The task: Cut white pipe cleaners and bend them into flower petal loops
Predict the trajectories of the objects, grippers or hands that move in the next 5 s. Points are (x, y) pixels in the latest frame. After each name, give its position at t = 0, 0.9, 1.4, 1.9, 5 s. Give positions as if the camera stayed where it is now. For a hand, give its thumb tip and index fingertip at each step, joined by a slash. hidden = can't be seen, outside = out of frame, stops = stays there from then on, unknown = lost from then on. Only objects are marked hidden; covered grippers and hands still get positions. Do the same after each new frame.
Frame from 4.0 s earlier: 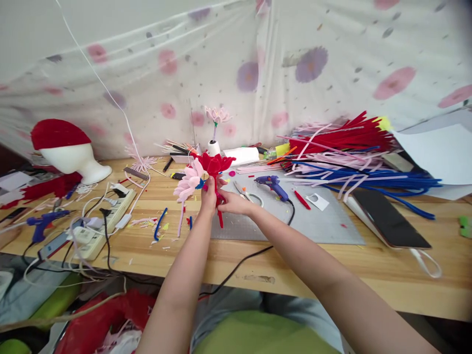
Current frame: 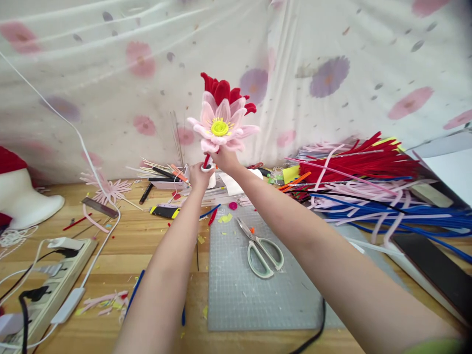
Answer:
red pipe-cleaner flower: (227, 94) (266, 142) (248, 150) (264, 163) hidden
pink pipe-cleaner flower with blue base: (221, 124) (222, 156) (213, 159) (249, 134) (262, 139)
white thread spool: (209, 176) (225, 234) (227, 231) (228, 230) (239, 237)
left hand: (213, 169)/(208, 166) (227, 223)/(218, 216) (232, 216)/(223, 209) (226, 211)/(227, 209) unknown
right hand: (208, 150)/(208, 150) (230, 200)/(229, 179) (223, 205)/(221, 194) (238, 176)/(241, 185) (237, 173)/(236, 185)

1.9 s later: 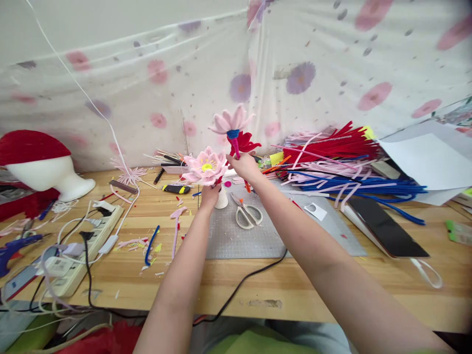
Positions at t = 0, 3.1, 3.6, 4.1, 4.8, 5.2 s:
red pipe-cleaner flower: (246, 144) hidden hidden (197, 145) (191, 149) (159, 157)
pink pipe-cleaner flower with blue base: (233, 122) (244, 126) (233, 128) (235, 152) (238, 155) (191, 135)
pink pipe-cleaner flower with green base: (206, 168) hidden hidden (215, 170) (209, 168) (172, 163)
right hand: (227, 153)/(230, 161) (226, 152)/(226, 162) (221, 164)/(218, 160) (221, 180)/(224, 185) (225, 185)/(227, 180) (227, 197)/(227, 187)

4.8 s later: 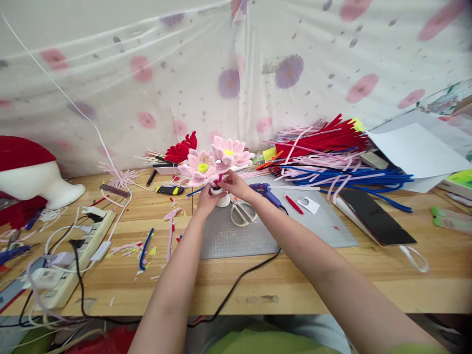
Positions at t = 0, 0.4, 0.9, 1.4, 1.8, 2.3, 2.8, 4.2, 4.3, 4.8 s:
red pipe-cleaner flower: (181, 149) (147, 159) (150, 182) (141, 165) (119, 194) (75, 183) (108, 169) (97, 193) (93, 196) (100, 200)
pink pipe-cleaner flower with blue base: (230, 153) (180, 135) (174, 154) (169, 142) (129, 163) (108, 157) (140, 148) (121, 166) (117, 168) (116, 167)
pink pipe-cleaner flower with green base: (201, 168) (160, 164) (160, 172) (152, 160) (127, 189) (114, 183) (149, 176) (134, 194) stops
white thread spool: (221, 197) (211, 191) (208, 196) (198, 196) (184, 189) (161, 201) (183, 198) (176, 201) (175, 201) (178, 193)
left hand: (226, 194)/(219, 184) (209, 180)/(203, 174) (209, 183)/(203, 183) (192, 184)/(188, 179) (172, 179)/(172, 180) (156, 191)/(151, 190) (179, 188)/(173, 184) (169, 191)/(163, 190) (167, 191)/(160, 191) (165, 182)/(164, 186)
right hand: (218, 184)/(220, 179) (220, 196)/(220, 186) (206, 194)/(207, 193) (247, 176)/(249, 179) (252, 172)/(259, 175) (247, 202)/(246, 197) (198, 210)/(199, 197) (262, 156)/(264, 168) (264, 156)/(266, 168) (207, 218)/(207, 203)

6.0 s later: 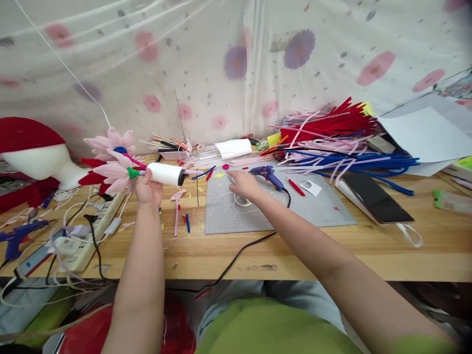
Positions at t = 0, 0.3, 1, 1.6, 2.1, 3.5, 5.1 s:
red pipe-cleaner flower: (94, 172) (133, 149) (107, 164) (88, 175) (92, 175) (118, 169) hidden
pink pipe-cleaner flower with blue base: (112, 145) (148, 131) (154, 153) (114, 153) (115, 152) (141, 146) hidden
pink pipe-cleaner flower with green base: (118, 174) (139, 160) (136, 169) (130, 173) (139, 171) (161, 172) hidden
white thread spool: (166, 175) (183, 174) (174, 171) (173, 181) (178, 181) (196, 182) hidden
white-handled scissors: (240, 197) (240, 197) (240, 197) (240, 197) (240, 197) (237, 179) (238, 199)
left hand: (147, 164)/(151, 162) (162, 159)/(171, 156) (153, 160)/(165, 158) (163, 171)/(156, 173) (170, 171)/(161, 172) (188, 173)/(183, 172) unknown
right hand: (232, 185)/(225, 173) (199, 192)/(192, 179) (232, 193)/(234, 196) (253, 189)/(256, 202) (299, 202)/(306, 192) (236, 182)/(240, 181) (225, 201)/(237, 195)

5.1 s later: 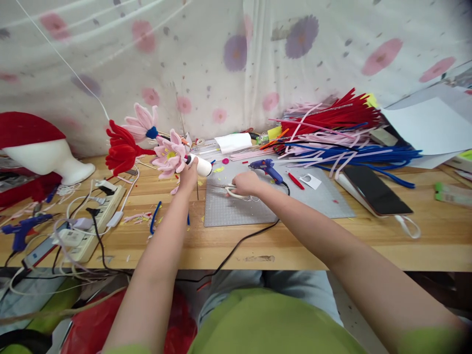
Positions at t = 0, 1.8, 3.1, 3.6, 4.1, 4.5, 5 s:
red pipe-cleaner flower: hidden hidden (177, 98) (165, 128) (164, 103) (184, 98) (184, 101)
pink pipe-cleaner flower with blue base: hidden hidden hidden (175, 115) (174, 93) hidden hidden
pink pipe-cleaner flower with green base: hidden hidden (197, 100) (175, 121) (186, 113) (206, 109) (203, 105)
white-handled scissors: (236, 190) (231, 180) stops
right hand: (224, 195)/(237, 189) (234, 182)/(236, 179) stops

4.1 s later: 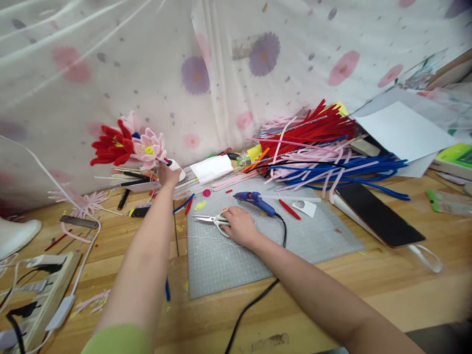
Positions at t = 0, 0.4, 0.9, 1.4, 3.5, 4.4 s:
red pipe-cleaner flower: (114, 145) (142, 134) (142, 138) stops
pink pipe-cleaner flower with green base: (149, 148) (174, 140) stops
white-handled scissors: (218, 221) (217, 221) (218, 221) (220, 212) (227, 227) (188, 218)
left hand: (180, 170)/(165, 161) (181, 174)/(176, 161) (185, 172)/(168, 163) (174, 174)/(160, 168) unknown
right hand: (221, 226)/(223, 219) (221, 226)/(223, 219) (221, 226)/(223, 219) (223, 217)/(225, 210) (233, 229)/(233, 220) (192, 217)/(196, 210)

